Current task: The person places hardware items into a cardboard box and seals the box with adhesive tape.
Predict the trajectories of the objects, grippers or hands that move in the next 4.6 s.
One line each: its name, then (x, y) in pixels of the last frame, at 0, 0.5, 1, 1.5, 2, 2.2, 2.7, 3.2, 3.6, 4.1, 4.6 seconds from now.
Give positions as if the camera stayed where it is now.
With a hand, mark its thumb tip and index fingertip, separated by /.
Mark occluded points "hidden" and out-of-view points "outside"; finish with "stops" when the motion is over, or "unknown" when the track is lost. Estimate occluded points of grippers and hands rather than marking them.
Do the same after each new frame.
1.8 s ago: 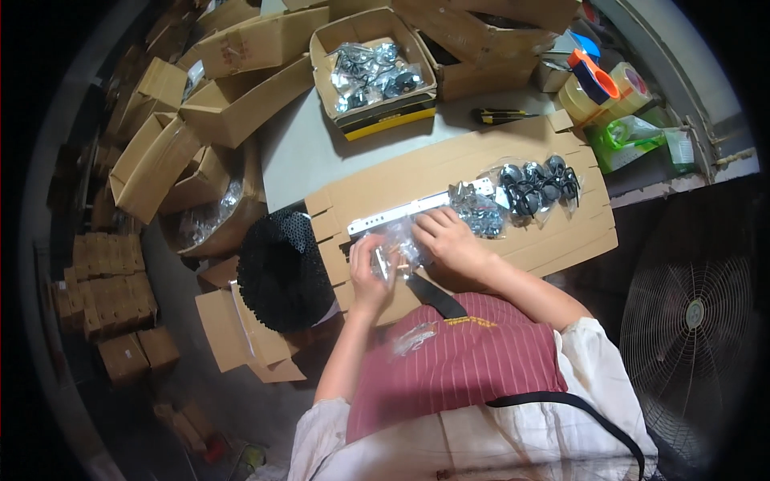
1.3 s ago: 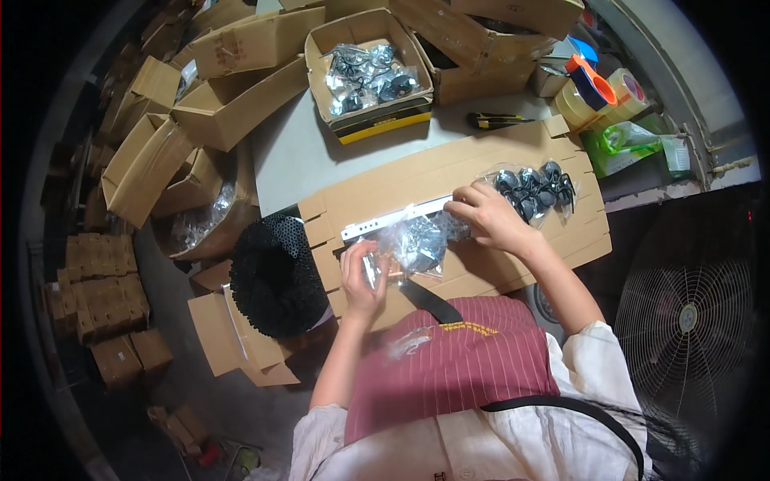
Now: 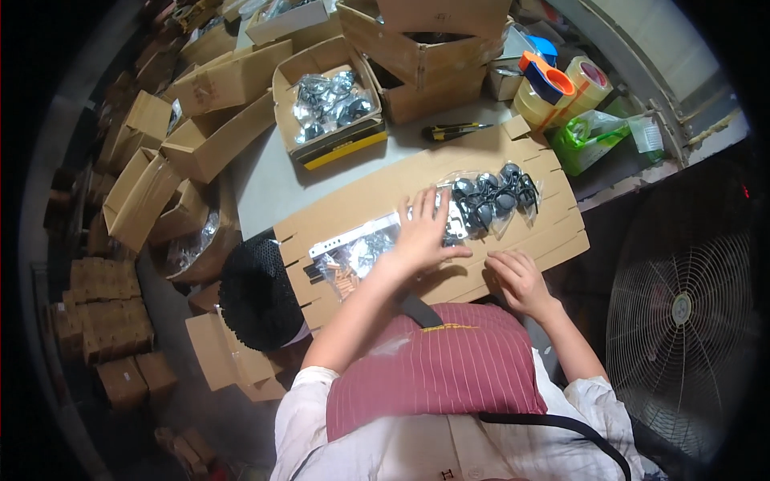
long brown cardboard box: (431, 228) (430, 233) (428, 227) (438, 234) (430, 242) (433, 240) (437, 243) (430, 246) (426, 249) (431, 250) (431, 253)
clear bag of metal fittings: (443, 226) (434, 267) (434, 267) (434, 267) (434, 267) (434, 267) (434, 267) (434, 267) (434, 267) (434, 267) hidden
left hand: (465, 251)/(442, 188) (381, 321)/(379, 298) (375, 314)/(383, 299) (383, 274)/(373, 260) (353, 233)/(349, 215) (352, 250)/(357, 236) (394, 329)/(370, 261) (418, 326)/(433, 288) (395, 396)/(395, 366) (390, 302)/(384, 239) (412, 294)/(394, 230)
right hand: (502, 281)/(492, 261) (486, 282)/(468, 263) (487, 269)/(493, 260) (481, 266)/(496, 265) (502, 176)/(486, 153) (509, 182)/(493, 172) (507, 280)/(488, 216) (475, 287)/(451, 230) (471, 280)/(448, 230) (477, 275)/(449, 226) (454, 280)/(423, 228)

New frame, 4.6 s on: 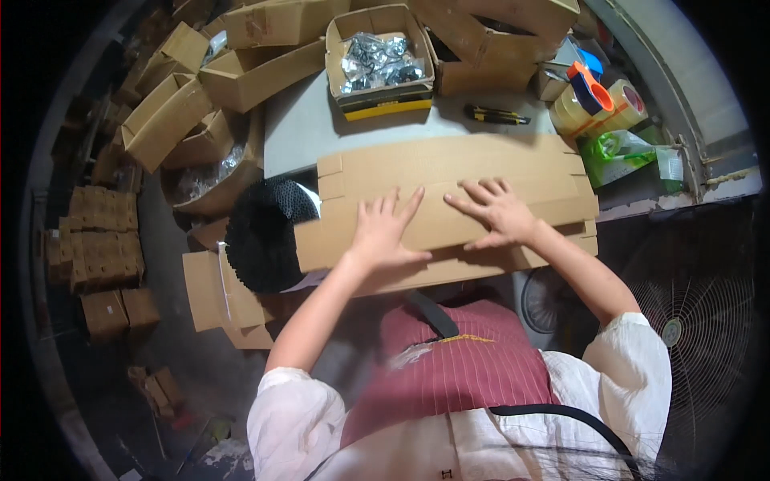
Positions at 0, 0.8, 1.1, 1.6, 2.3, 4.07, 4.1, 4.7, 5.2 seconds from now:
long brown cardboard box: (448, 226) (458, 222) (461, 218) (468, 221) (466, 219) (457, 230) (454, 230) (468, 227) (483, 218)
orange and blue tape dispenser: (588, 90) (588, 90) (588, 90) (588, 90) (588, 90) (534, 155) (533, 156) (561, 264) (556, 272)
left hand: (427, 258)/(423, 192) (449, 257)/(438, 197) (449, 252)/(446, 199) (480, 248)/(487, 204) (489, 247)/(503, 208) (495, 251)/(503, 213) (496, 252)/(504, 213) (485, 249)/(500, 212) (502, 245)/(509, 202)
right hand: (471, 252)/(452, 196) (456, 247)/(452, 199) (460, 243)/(457, 202) (515, 243)/(544, 187) (514, 236)/(540, 189) (516, 150)/(520, 151) (519, 150)/(523, 151) (555, 288)/(563, 256) (546, 297)/(561, 263)

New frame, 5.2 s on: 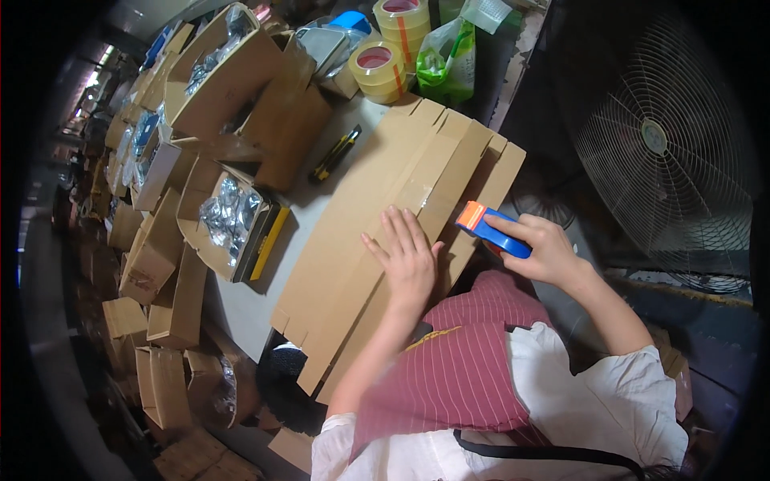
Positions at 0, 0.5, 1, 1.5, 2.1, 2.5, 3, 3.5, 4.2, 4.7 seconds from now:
long brown cardboard box: (404, 247) (404, 242) (407, 248) (404, 260) (382, 283) (364, 291) (369, 307) (371, 301) (378, 289) (358, 322)
orange and blue tape dispenser: (493, 231) (493, 230) (498, 238) (489, 229) (426, 272) (346, 313) (339, 296) (407, 386) (300, 284) (318, 250)
left hand: (441, 245)/(406, 214) (440, 238)/(407, 209) (440, 235)/(437, 196) (440, 200)/(427, 169) (381, 355)/(334, 334) (382, 346)/(347, 330) (374, 343)/(354, 326) (390, 345)/(340, 326) (371, 317)/(342, 297) (358, 383)/(339, 395)
right hand: (510, 254)/(490, 218) (512, 255)/(491, 217) (515, 264)/(494, 230) (481, 226)/(473, 215) (436, 281)/(417, 239) (318, 310)/(327, 293) (322, 306)/(331, 286) (422, 400)/(402, 363) (302, 312)/(287, 280) (320, 343)/(291, 336)

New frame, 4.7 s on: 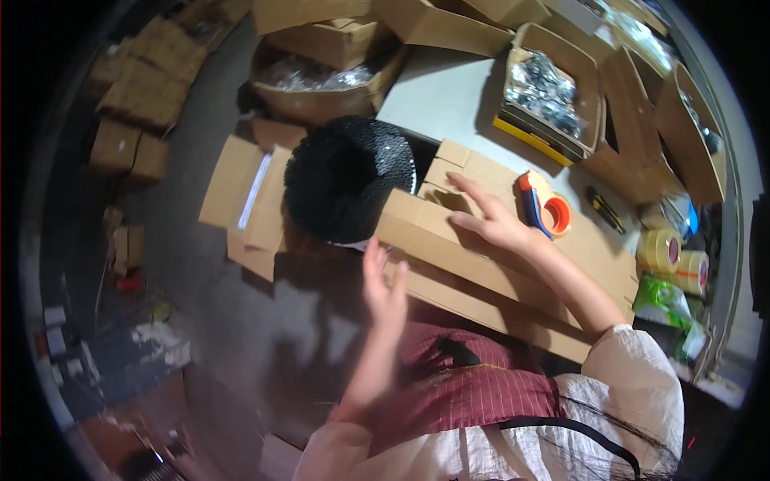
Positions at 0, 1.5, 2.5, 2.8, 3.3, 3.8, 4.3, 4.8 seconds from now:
long brown cardboard box: (493, 265) (503, 283) (501, 273) (482, 293) (490, 286) (495, 276) stops
orange and blue tape dispenser: (545, 207) (545, 207) (477, 232) (426, 247) (419, 249) (481, 270) (478, 274) (478, 276)
left hand: (404, 265)/(374, 240) (402, 251)/(381, 244) (402, 244)/(401, 229) (374, 233)/(392, 234) (391, 228)/(403, 239) (373, 229)/(384, 250) (406, 241)/(391, 258) (399, 273)/(409, 240)
right hand: (456, 218)/(451, 177) (409, 281)/(408, 238) (494, 251)/(487, 245) (449, 254)/(442, 255) (437, 261)/(438, 259) (497, 276)/(504, 278) (490, 286)/(500, 284) (490, 289)/(499, 271)

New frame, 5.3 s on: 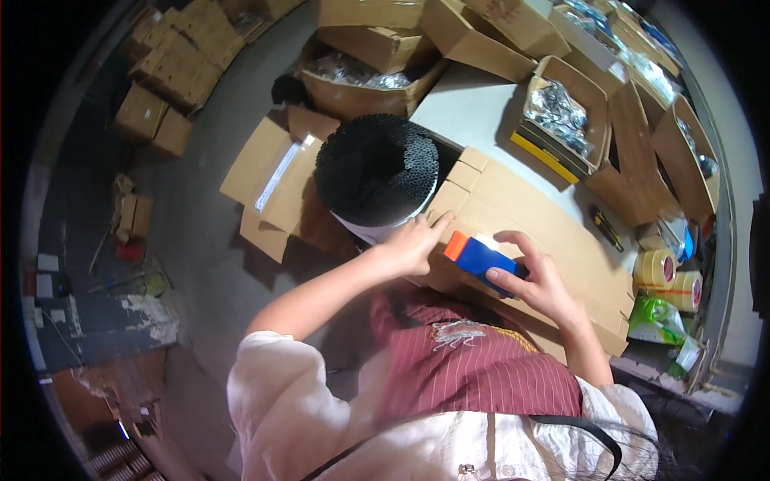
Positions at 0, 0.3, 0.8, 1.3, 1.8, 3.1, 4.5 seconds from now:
long brown cardboard box: (517, 286) (531, 285) (523, 289) (532, 298) (535, 301) (584, 311) (569, 320)
orange and blue tape dispenser: (484, 262) (503, 261) (523, 271) (630, 343) (607, 333) (591, 320) (568, 322)
left hand: (420, 261)/(450, 214) (416, 265)/(447, 205) (399, 252)/(433, 204) (397, 251)/(430, 203) (407, 263)/(446, 218) (590, 317)/(597, 312) (606, 326)/(615, 323)
right hand: (491, 275)/(499, 236) (514, 277)/(528, 224) (524, 273)/(528, 270) (640, 351)/(645, 356) (609, 338)/(618, 337) (572, 309)/(580, 296) (595, 344)/(602, 345)

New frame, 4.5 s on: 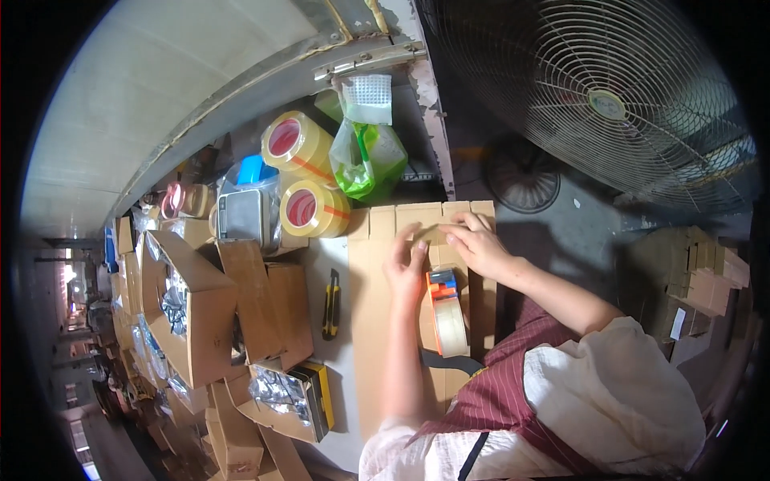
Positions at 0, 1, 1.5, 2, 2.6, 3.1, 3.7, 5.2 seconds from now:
long brown cardboard box: (448, 325) (481, 361) (499, 391) (515, 391) (526, 392) (510, 383) (457, 406) (736, 274)
orange and blue tape dispenser: (448, 313) (500, 360) (579, 335) (609, 260) (536, 285) (423, 293) (417, 300) (417, 300)
left hand: (422, 245)/(410, 227) (496, 278)/(493, 278) (506, 305)/(511, 290) (511, 330)/(515, 319) (527, 338)/(528, 324) (546, 342)/(540, 318) (418, 393)/(410, 384) (714, 264)/(703, 248)
right hand: (449, 243)/(444, 226) (505, 332)/(496, 323) (587, 336)/(587, 287) (614, 247)/(615, 204) (530, 295)/(538, 273) (445, 305)/(439, 287) (523, 309)/(512, 310) unknown

